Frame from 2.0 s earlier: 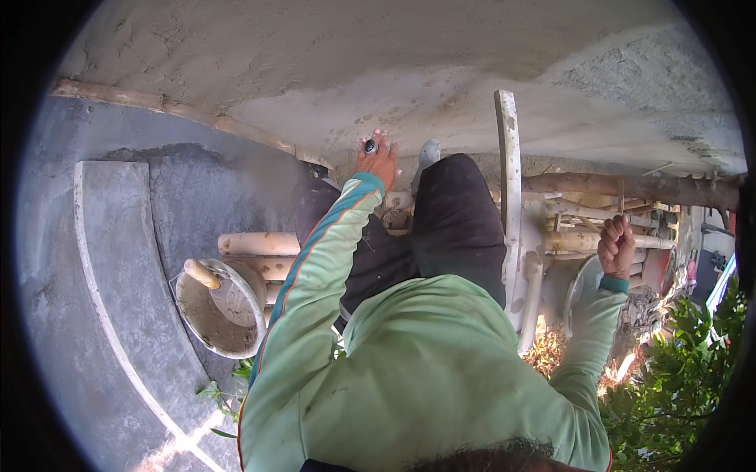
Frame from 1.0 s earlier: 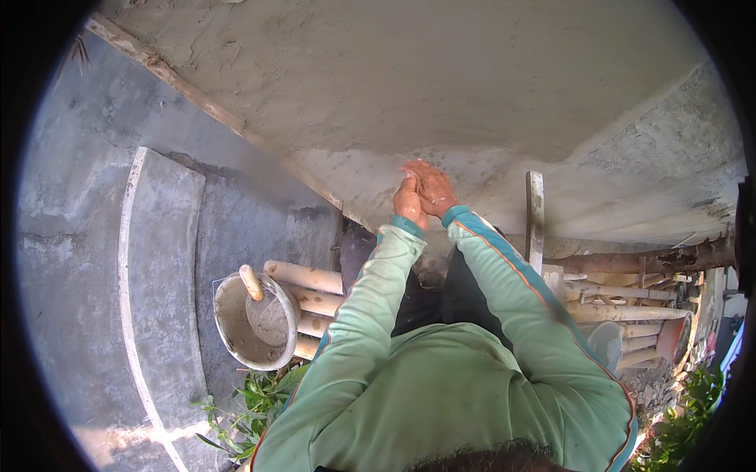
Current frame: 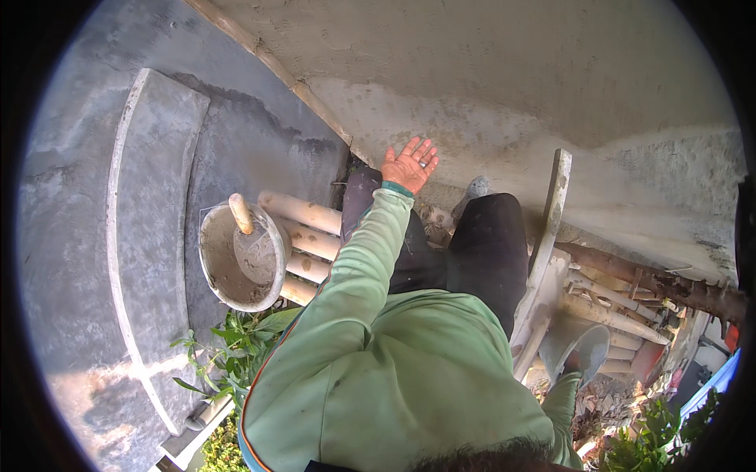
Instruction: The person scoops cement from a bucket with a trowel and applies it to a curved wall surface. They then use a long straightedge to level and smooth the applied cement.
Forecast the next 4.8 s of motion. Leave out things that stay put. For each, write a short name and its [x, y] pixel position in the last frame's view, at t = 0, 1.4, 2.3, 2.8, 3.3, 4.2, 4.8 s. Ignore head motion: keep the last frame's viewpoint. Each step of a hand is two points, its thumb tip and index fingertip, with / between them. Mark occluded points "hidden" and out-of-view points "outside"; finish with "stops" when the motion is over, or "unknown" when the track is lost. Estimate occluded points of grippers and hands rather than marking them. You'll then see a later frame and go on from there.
grey cement bucket: [242, 256] [242, 256] [245, 256] [256, 257] [254, 281] [279, 282] [252, 262]
steel trowel with wooden handle: [246, 230] [246, 230] [251, 221] [300, 227] [282, 197] [312, 71] [286, 240]
left hand: [389, 148]/[419, 139] [349, 130]/[323, 127] [219, 272]/[215, 253] [251, 281]/[228, 267] [247, 320]/[232, 309] [262, 328]/[251, 323] [254, 289]/[232, 275]
right hand: [573, 344]/[567, 349] [353, 89]/[359, 75] [267, 223]/[266, 210] [316, 229]/[327, 219] [307, 197]/[317, 184] [321, 69]/[329, 71] [301, 230]/[305, 219]

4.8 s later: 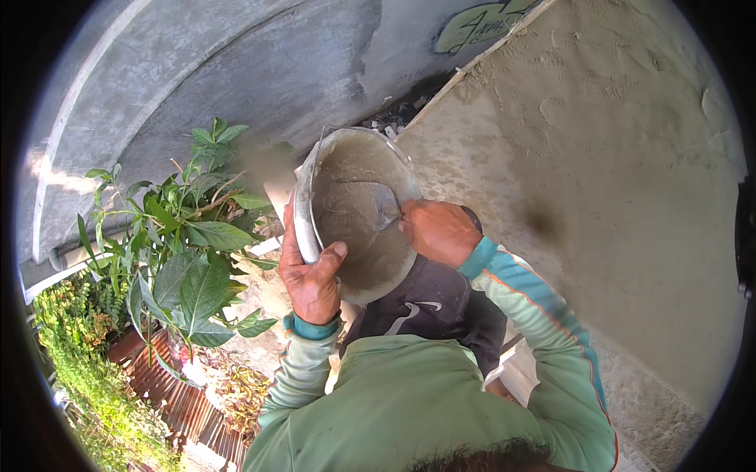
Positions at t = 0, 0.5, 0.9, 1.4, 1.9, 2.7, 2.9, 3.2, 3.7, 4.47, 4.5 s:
grey cement bucket: [354, 215] [319, 227] [324, 238] [334, 253] [341, 221] [355, 218] [319, 234] [321, 243] [328, 260] [362, 225] [360, 225]
steel trowel with wooden handle: [380, 209] [399, 196] [473, 153] [497, 106] [432, 147] [382, 213] [412, 197] [490, 152] [520, 106] [392, 227] [393, 227]
left hand: [340, 253]/[307, 199] [273, 276]/[249, 240] [273, 284]/[244, 259] [284, 300]/[244, 274] [312, 270]/[274, 237] [326, 272]/[291, 223] [283, 291]/[252, 252] [277, 295]/[242, 266] [280, 311]/[243, 284] [337, 279]/[304, 221] [333, 278]/[299, 221]
right hand: [413, 222]/[420, 212] [435, 223]/[441, 212] [478, 173]/[490, 171] [498, 113]/[501, 120] [458, 183]/[466, 166] [413, 235]/[420, 224] [438, 226]/[447, 220] [494, 173]/[505, 174] [518, 117]/[522, 126] [428, 244]/[435, 235] [429, 247]/[437, 238]

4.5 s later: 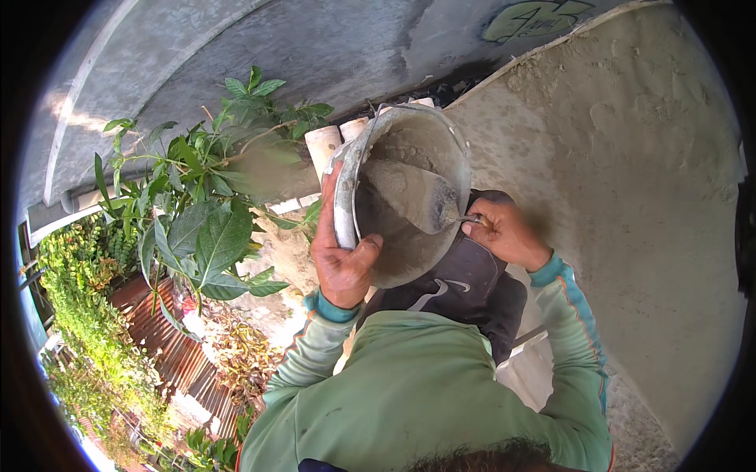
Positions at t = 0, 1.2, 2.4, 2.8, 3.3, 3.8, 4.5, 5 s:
grey cement bucket: [400, 195] [362, 210] [362, 193] [360, 203] [362, 201] [405, 196] [362, 194] [363, 197]
steel trowel with wooden handle: [430, 203] [582, 104] [490, 163] [499, 165] [570, 125] [427, 211] [528, 165] [556, 164]
left hand: [370, 245]/[343, 180] [303, 259]/[264, 232] [306, 234]/[278, 195] [304, 245]/[268, 215] [305, 243]/[271, 209] [385, 246]/[346, 185] [305, 232]/[272, 198] [304, 239]/[271, 206]
right hand: [468, 228]/[476, 220] [586, 115]/[587, 125] [508, 194]/[516, 191] [517, 178]/[518, 185] [588, 161]/[590, 160] [461, 233]/[467, 222] [531, 194]/[539, 193] [556, 169]/[554, 177]

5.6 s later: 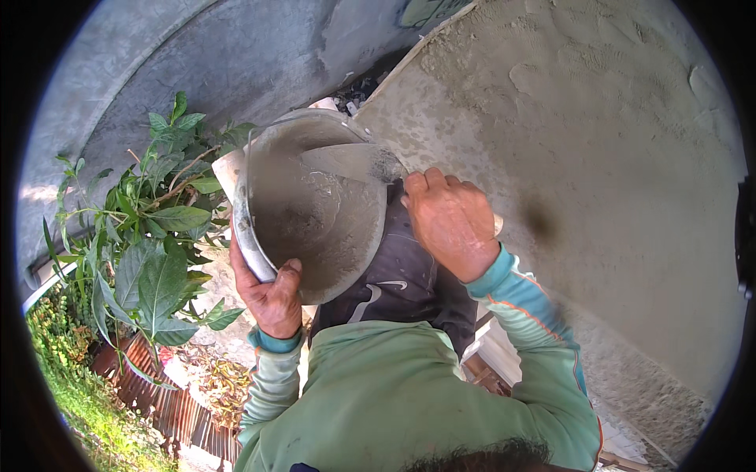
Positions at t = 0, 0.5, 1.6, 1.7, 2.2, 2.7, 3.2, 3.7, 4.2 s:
grey cement bucket: [311, 205] [291, 208] [330, 208] [324, 212] [274, 203] [270, 210] [273, 213] [306, 205] [320, 208]
steel trowel with wooden handle: [376, 166] [317, 203] [375, 186] [351, 220] [335, 192] [428, 138] [518, 141] [363, 165] [352, 206]
left hand: [290, 271]/[241, 220] [259, 262]/[218, 220] [316, 263]/[270, 202] [310, 264]/[264, 205] [230, 254]/[196, 216] [224, 262]/[191, 232] [226, 264]/[192, 239] [275, 268]/[227, 226] [303, 267]/[256, 213]
right hand: [408, 207]/[415, 187] [361, 227]/[370, 209] [400, 217]/[405, 206] [391, 230]/[395, 220] [381, 220]/[391, 207] [439, 162]/[449, 162] [520, 157]/[516, 165] [408, 210]/[411, 192] [390, 232]/[396, 219]

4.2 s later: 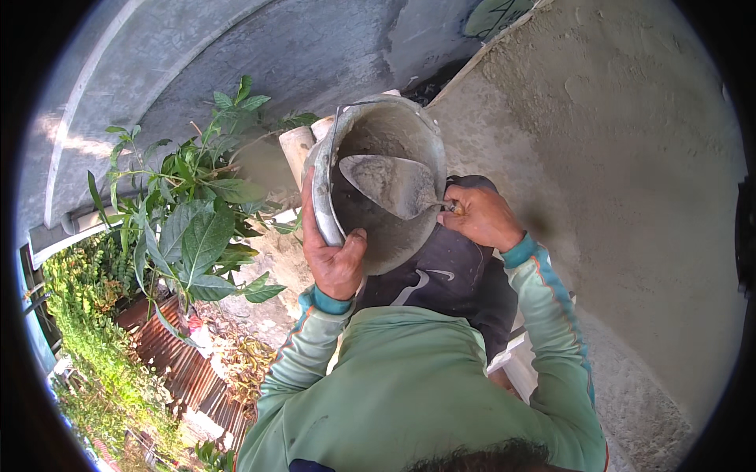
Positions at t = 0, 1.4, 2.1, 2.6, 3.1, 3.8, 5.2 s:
grey cement bucket: [378, 185] [348, 247] [348, 240] [344, 229] [343, 239] [356, 282] [349, 281]
steel trowel with wooden handle: [408, 191] [507, 99] [485, 89] [546, 61] [514, 100] [493, 94] [523, 109]
left hand: [355, 239]/[316, 182] [293, 300]/[250, 285] [292, 294]/[247, 284] [291, 286]/[247, 268] [286, 294]/[242, 280] [280, 348]/[268, 334] [267, 340]/[256, 336]
right hand: [442, 220]/[448, 209] [519, 113]/[525, 121] [488, 105]/[489, 99] [553, 75]/[555, 72] [525, 123]/[526, 121] [495, 102]/[500, 105] [522, 113]/[527, 121]

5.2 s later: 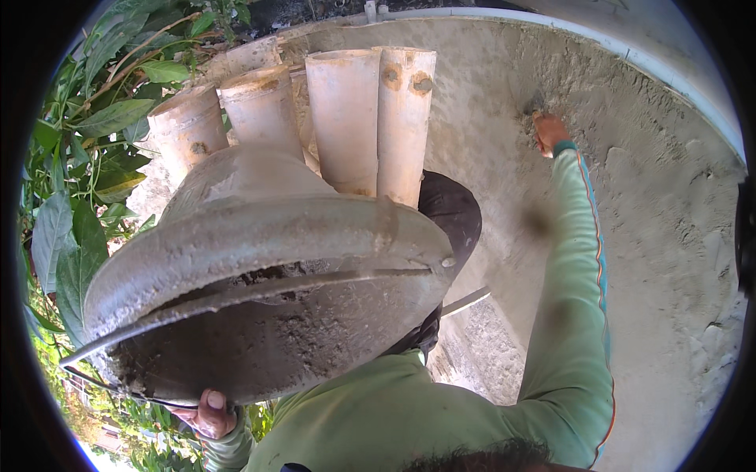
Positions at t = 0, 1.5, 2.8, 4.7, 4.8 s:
grey cement bucket: [267, 283] [259, 267] [265, 281] [260, 262] [261, 258]
steel trowel with wooden handle: [537, 109] [532, 73] [518, 100] [587, 95] [593, 101]
left hand: [193, 385]/[180, 382] [186, 379]/[158, 369] [189, 387]/[174, 380] [192, 371]/[166, 368] [193, 370]/[163, 365]
right hand: [534, 112]/[533, 122] [534, 89]/[537, 92] [515, 112]/[513, 117] [578, 122]/[586, 116] [582, 127]/[590, 121]

